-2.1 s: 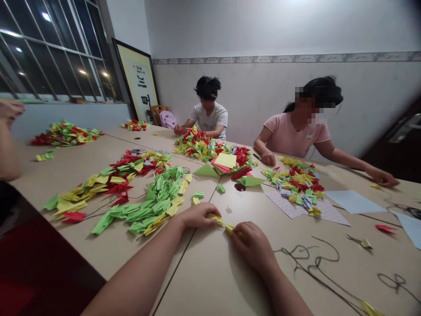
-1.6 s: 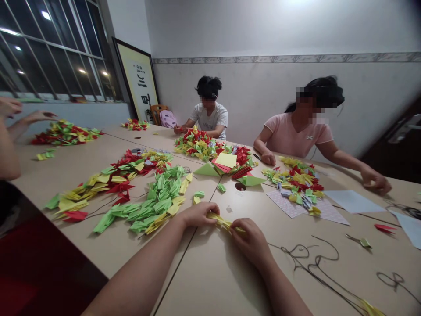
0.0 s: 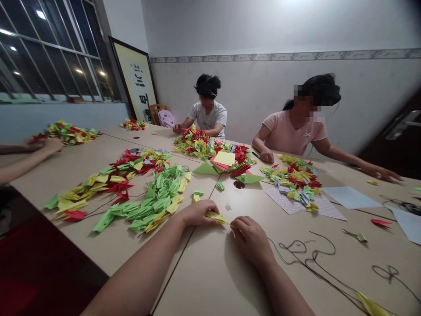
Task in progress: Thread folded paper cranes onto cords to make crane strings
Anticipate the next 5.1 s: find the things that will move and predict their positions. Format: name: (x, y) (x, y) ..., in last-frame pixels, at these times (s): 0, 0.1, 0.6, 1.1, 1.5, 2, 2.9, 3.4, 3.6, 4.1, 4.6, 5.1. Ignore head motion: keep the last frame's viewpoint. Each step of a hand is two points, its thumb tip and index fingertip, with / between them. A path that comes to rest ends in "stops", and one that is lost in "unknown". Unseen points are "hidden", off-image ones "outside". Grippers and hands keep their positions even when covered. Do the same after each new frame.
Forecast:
tightly packed yellow crane string: (216, 217) (215, 217) (213, 215) (215, 216) (209, 213) (206, 212) (209, 214) (211, 217) (223, 223) (226, 227) stops
left hand: (218, 224)/(219, 216) (217, 223)/(218, 216) (217, 223)/(217, 215) (218, 226)/(219, 213) (243, 242)/(243, 231) (233, 228)/(235, 226) (236, 233)/(238, 231) (238, 242)/(241, 229) (235, 241)/(236, 228) (229, 231)/(230, 228) (229, 234)/(231, 229) (228, 229)/(229, 226)
right hand: (237, 228)/(231, 230) (239, 229)/(233, 231) (239, 227)/(234, 230) (254, 231)/(249, 217) (253, 239)/(251, 240) (264, 222)/(265, 222) (254, 210)/(249, 208) (244, 225)/(246, 229) (245, 228)/(248, 231) (244, 234)/(247, 238) (246, 234)/(247, 233) (247, 231)/(249, 232)

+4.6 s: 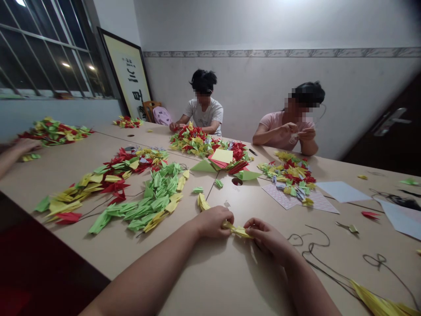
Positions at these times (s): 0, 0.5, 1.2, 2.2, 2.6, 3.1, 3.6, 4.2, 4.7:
tightly packed yellow crane string: (226, 226) (225, 223) (226, 222) (226, 222) (225, 221) (226, 221) (226, 222) (225, 220) (292, 207)
left hand: (229, 231)/(231, 226) (228, 226)/(229, 223) (228, 226)/(230, 223) (228, 225)/(230, 223) (227, 225)/(232, 222) (235, 232)/(235, 223) (231, 231)/(232, 223) (233, 230)/(235, 218) (239, 223)/(241, 212)
right hand: (245, 230)/(247, 230) (247, 228)/(249, 228) (243, 226)/(245, 226) (243, 220)/(244, 223) (239, 221)/(240, 224) (240, 218)/(240, 223) (246, 221)/(246, 222) (256, 216)/(257, 223) (299, 150)/(307, 157)

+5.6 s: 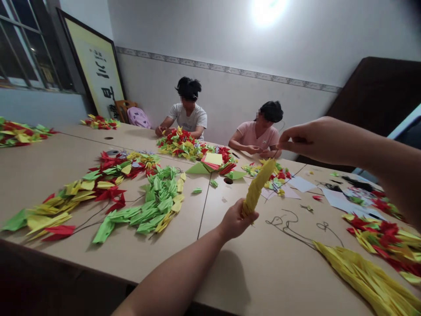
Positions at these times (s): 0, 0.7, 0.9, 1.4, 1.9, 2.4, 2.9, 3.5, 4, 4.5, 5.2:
tightly packed yellow crane string: (258, 187) (267, 200) (267, 198) (276, 183) (261, 187) (258, 182) (256, 178) (252, 179) (251, 184) (252, 186) (256, 184)
left hand: (258, 215)/(253, 210) (261, 230)/(259, 220) (257, 224)/(254, 210) (278, 214)/(261, 190) (265, 196)/(257, 202) (267, 188)/(257, 178) (264, 181)/(258, 176) (261, 180)/(255, 183) (258, 180)/(256, 181) (257, 188)/(261, 193) (256, 192)/(262, 196)
right hand: (280, 147)/(285, 151) (294, 172)/(292, 171) (292, 172)/(291, 172) (283, 170)/(281, 169) (275, 165)/(273, 167) (265, 165)/(264, 168) (266, 165)/(265, 166) (266, 164)/(266, 167) (269, 161)/(269, 163) (273, 159)/(272, 162) (279, 156)/(278, 160)

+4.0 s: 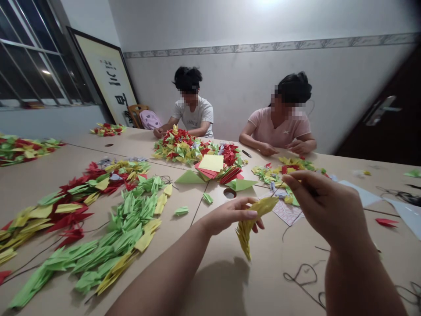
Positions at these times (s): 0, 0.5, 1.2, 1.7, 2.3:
tightly packed yellow crane string: (250, 222) (252, 224) (260, 222) (257, 233) (251, 269)
left hand: (261, 217)/(263, 210) (264, 227)/(272, 232) (260, 236)/(275, 236) (260, 241)/(270, 219) (284, 216)/(285, 244)
right hand: (285, 180)/(286, 182) (293, 176)/(292, 179) (306, 173)/(304, 177) (288, 187)/(287, 189) (283, 189)/(283, 193)

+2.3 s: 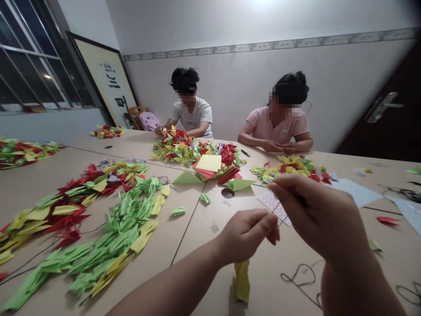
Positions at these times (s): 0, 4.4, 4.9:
left hand: (277, 215)/(279, 244) (201, 250)/(207, 247) unknown
right hand: (275, 188)/(275, 192) (325, 262)/(315, 264) unknown

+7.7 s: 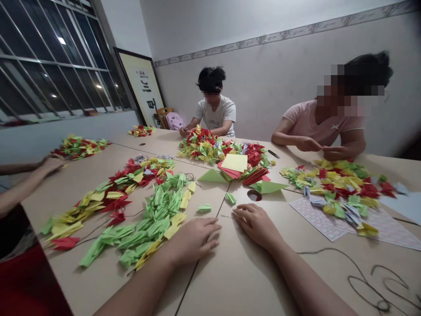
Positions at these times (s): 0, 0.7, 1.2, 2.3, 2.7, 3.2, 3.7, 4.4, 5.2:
loosely spaced yellow crane string: (172, 229) (172, 229) (179, 213) (171, 230) (155, 227) (117, 202) (229, 245) (255, 266) (254, 257)
left hand: (215, 237)/(220, 223) (184, 212)/(181, 200) (179, 207)/(176, 192) (172, 197)/(175, 196) (171, 195)/(175, 193) (185, 243)/(210, 210) (213, 254)/(218, 240) (208, 251)/(216, 240) (210, 260)/(217, 235)
right hand: (239, 216)/(233, 212) (215, 200)/(212, 197) (199, 190)/(196, 189) (195, 208)/(194, 209) (194, 170)/(195, 173) (175, 67)/(167, 53) (347, 180)/(357, 184) (356, 257)/(363, 254) (351, 251)/(362, 252)

